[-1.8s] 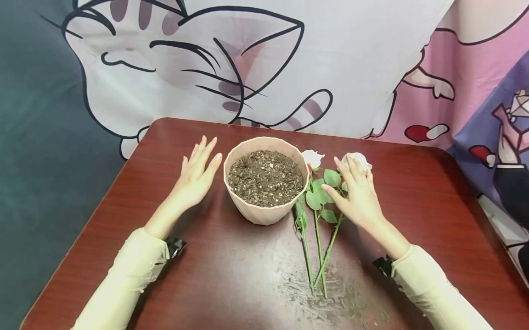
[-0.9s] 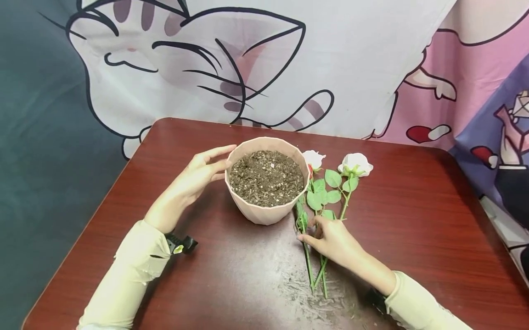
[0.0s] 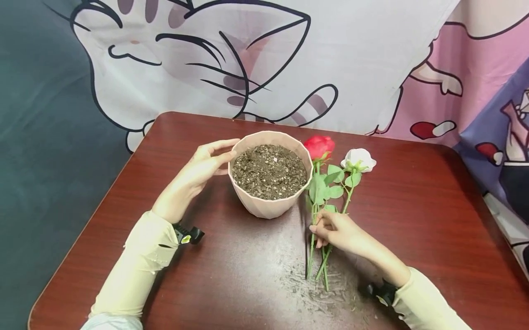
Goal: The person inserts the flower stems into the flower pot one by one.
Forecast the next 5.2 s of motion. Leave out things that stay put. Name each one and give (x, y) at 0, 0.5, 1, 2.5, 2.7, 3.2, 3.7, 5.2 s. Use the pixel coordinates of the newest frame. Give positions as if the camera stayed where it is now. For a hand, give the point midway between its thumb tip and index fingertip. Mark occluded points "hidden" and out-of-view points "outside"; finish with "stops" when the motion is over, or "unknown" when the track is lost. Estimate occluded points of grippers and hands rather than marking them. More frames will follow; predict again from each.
red rose with stem: (317, 197) (368, 149) (368, 70) (260, 107) stops
right hand: (313, 230) (342, 188) (313, 127) (257, 157) (255, 154) (299, 136) (344, 150) (321, 230)

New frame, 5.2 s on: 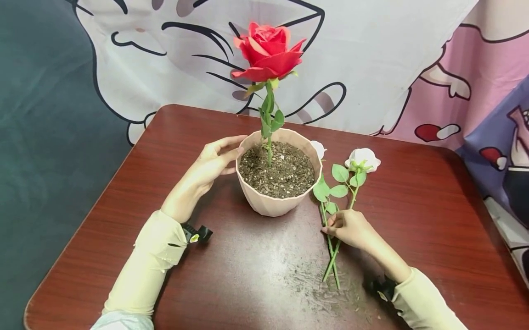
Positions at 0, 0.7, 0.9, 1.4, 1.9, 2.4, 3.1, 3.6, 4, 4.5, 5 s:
white rose with leafy stem: (323, 206) (350, 163) (383, 137) (441, 91) (344, 76) (326, 82) (322, 89) (346, 100) stops
right hand: (327, 230) (332, 209) (347, 193) (373, 129) (305, 132) (298, 138) (291, 142) (302, 138) (317, 137) (353, 152) (369, 187)

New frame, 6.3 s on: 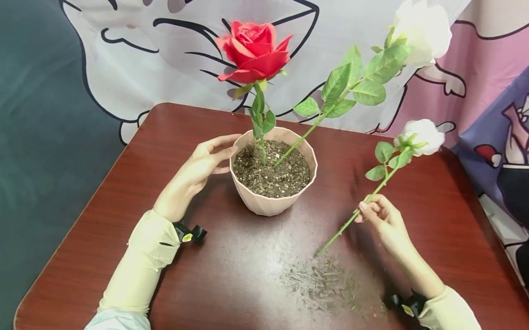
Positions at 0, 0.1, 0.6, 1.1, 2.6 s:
white rose with thorny stem: (379, 188) (393, 183) (439, 143) (367, 120) (345, 122)
right hand: (363, 206) (372, 202) (388, 154) (326, 143) (303, 151)

